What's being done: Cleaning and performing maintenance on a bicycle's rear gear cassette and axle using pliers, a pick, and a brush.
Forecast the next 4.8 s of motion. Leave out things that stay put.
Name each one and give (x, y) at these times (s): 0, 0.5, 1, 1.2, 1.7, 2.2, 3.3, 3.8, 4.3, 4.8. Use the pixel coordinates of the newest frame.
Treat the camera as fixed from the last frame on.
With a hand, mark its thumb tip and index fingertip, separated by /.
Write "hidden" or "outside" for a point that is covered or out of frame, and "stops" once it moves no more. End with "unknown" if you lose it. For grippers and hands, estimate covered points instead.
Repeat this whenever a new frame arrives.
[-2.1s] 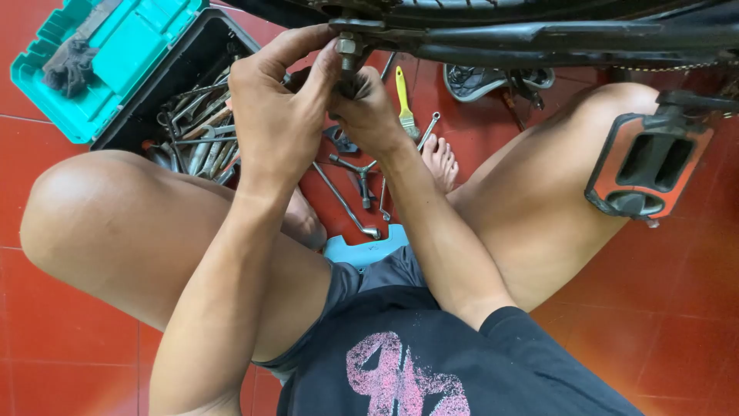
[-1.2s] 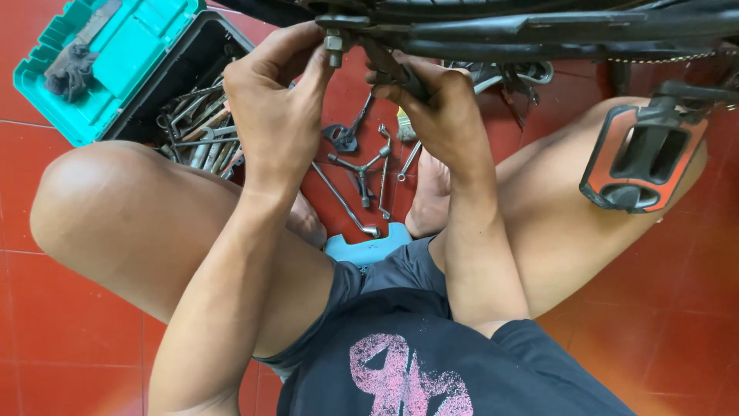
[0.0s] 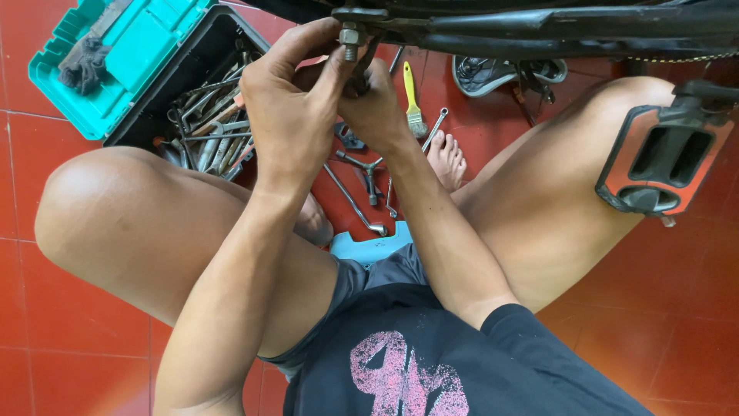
pliers with dark green and red handles: (359, 76) (389, 71) (364, 86) (354, 92) (330, 77) (316, 76) (312, 83) (310, 84) (312, 81) (313, 79)
left hand: (344, 57)/(338, 23) (348, 57)/(349, 25) (363, 67)/(353, 29) (359, 63)/(350, 28) (350, 75)/(347, 37) (346, 71)/(345, 40) (350, 73)/(344, 42) (348, 72)/(344, 41) stops
right hand: (326, 84)/(338, 89) (362, 85)/(375, 94) (331, 107)/(336, 109) (322, 108)/(331, 117) (310, 99)/(314, 100) (301, 97)/(305, 98) (315, 95)/(318, 96) (314, 95)/(316, 96) (325, 85)/(327, 87) (329, 83)/(330, 83)

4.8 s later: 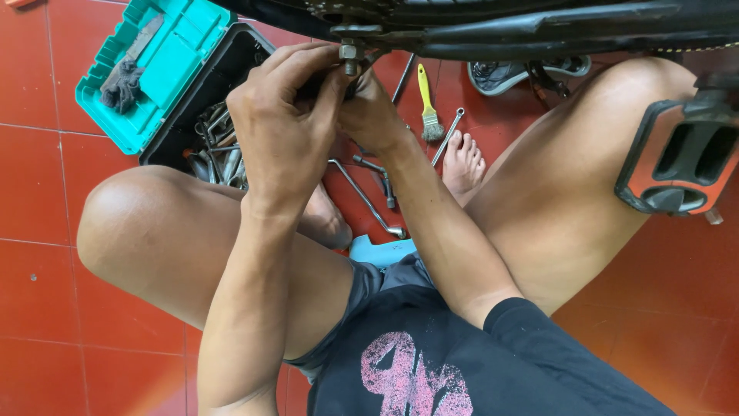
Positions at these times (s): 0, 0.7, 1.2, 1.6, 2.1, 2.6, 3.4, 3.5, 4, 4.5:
pliers with dark green and red handles: (316, 86) (319, 81) (389, 64) (391, 70) (356, 77) (350, 78) (353, 79) (355, 76) (390, 70) (359, 83)
left hand: (341, 78)/(337, 48) (341, 76)/(340, 51) (349, 68)/(337, 46) (353, 60)/(339, 47) (342, 70)/(338, 47) (305, 56)/outside (324, 68)/outside stops
right hand: (333, 89)/(334, 89) (317, 86)/(319, 86) (370, 68)/(383, 65) (368, 83)/(385, 79) (307, 90)/(305, 87) (304, 95)/(302, 91) (305, 91)/(309, 98) (311, 90)/(319, 96) (369, 79)/(390, 89) (313, 105)/(318, 102)

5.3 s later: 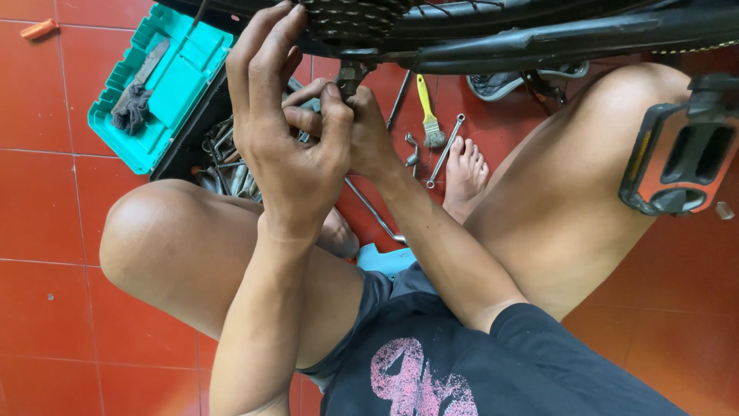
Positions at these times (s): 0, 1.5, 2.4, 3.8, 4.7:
pliers with dark green and red handles: (349, 90) (377, 82) (402, 74) (377, 167) (382, 155)
left hand: (333, 90)/(296, 15) (333, 92)/(299, 12) (345, 102)/(304, 10) (366, 126)/(365, 112) (368, 97)/(371, 98)
right hand: (293, 116)/(293, 115) (346, 94)/(358, 87) (383, 85)/(398, 83) (368, 195)/(365, 155) (364, 184)/(368, 156)

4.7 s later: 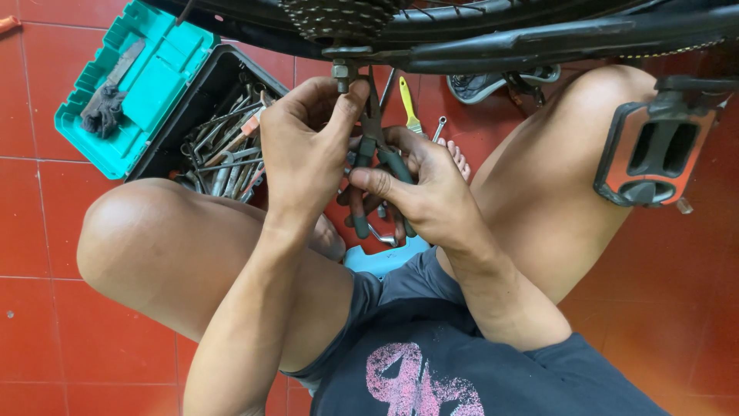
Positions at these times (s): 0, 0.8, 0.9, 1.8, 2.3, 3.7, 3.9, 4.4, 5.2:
left hand: (360, 93)/(362, 96) (358, 87)/(363, 84) (358, 88)/(363, 85) (362, 103)/(365, 92) (364, 96)/(361, 98) (356, 95)/(356, 88) (348, 89)/(356, 83) stops
right hand: (357, 177)/(359, 152) (403, 170)/(352, 166) (402, 166)/(354, 169) (346, 178)/(347, 167) (395, 165)/(355, 180) (383, 177)/(338, 169) (395, 168)/(340, 161) (395, 171)/(334, 165) (374, 186)/(337, 164)

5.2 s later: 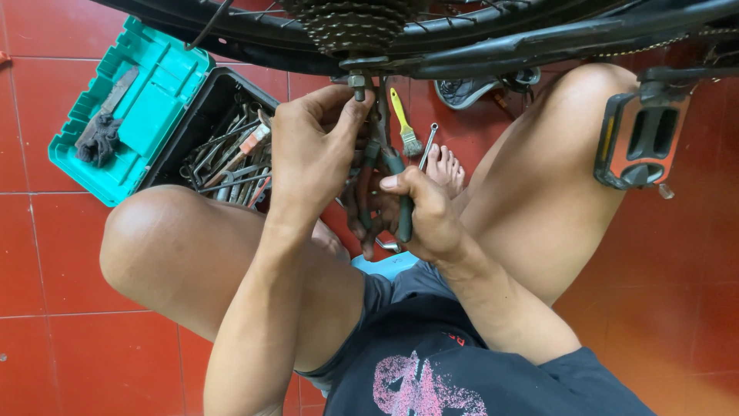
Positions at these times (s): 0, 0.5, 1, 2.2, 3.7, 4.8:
left hand: (359, 99)/(369, 102) (361, 101)/(369, 101) (387, 111)/(385, 108) (380, 108)/(389, 110) (362, 101)/(382, 106) (366, 94)/(387, 95)
right hand: (387, 188)/(350, 171) (381, 178)/(368, 190) (374, 174)/(368, 196) (398, 204)/(357, 169) (408, 194)/(389, 196) (415, 188)/(362, 155)

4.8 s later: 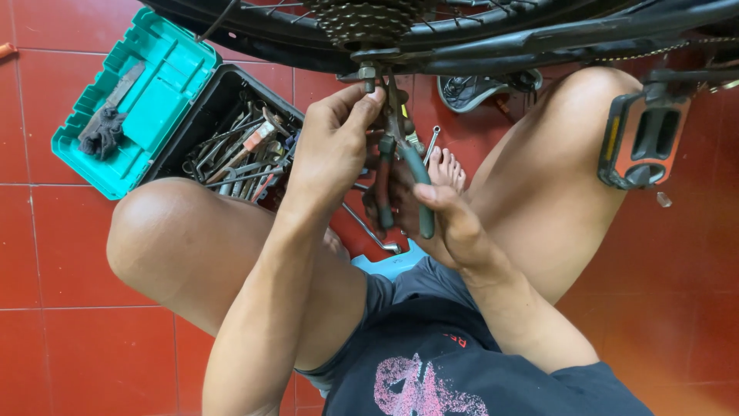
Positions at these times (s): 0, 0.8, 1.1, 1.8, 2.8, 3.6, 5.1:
left hand: (375, 93)/(394, 96) (400, 113)/(397, 107) (378, 110)/(391, 104) (371, 105)/(386, 97) (371, 104)/(375, 98) (372, 106)/(377, 106) (394, 122)/(397, 146)
right hand: (422, 186)/(369, 154) (395, 201)/(371, 192) (394, 200)/(368, 185) (404, 207)/(365, 168) (408, 207)/(368, 167) (407, 184)/(376, 180) (399, 203)/(372, 193)

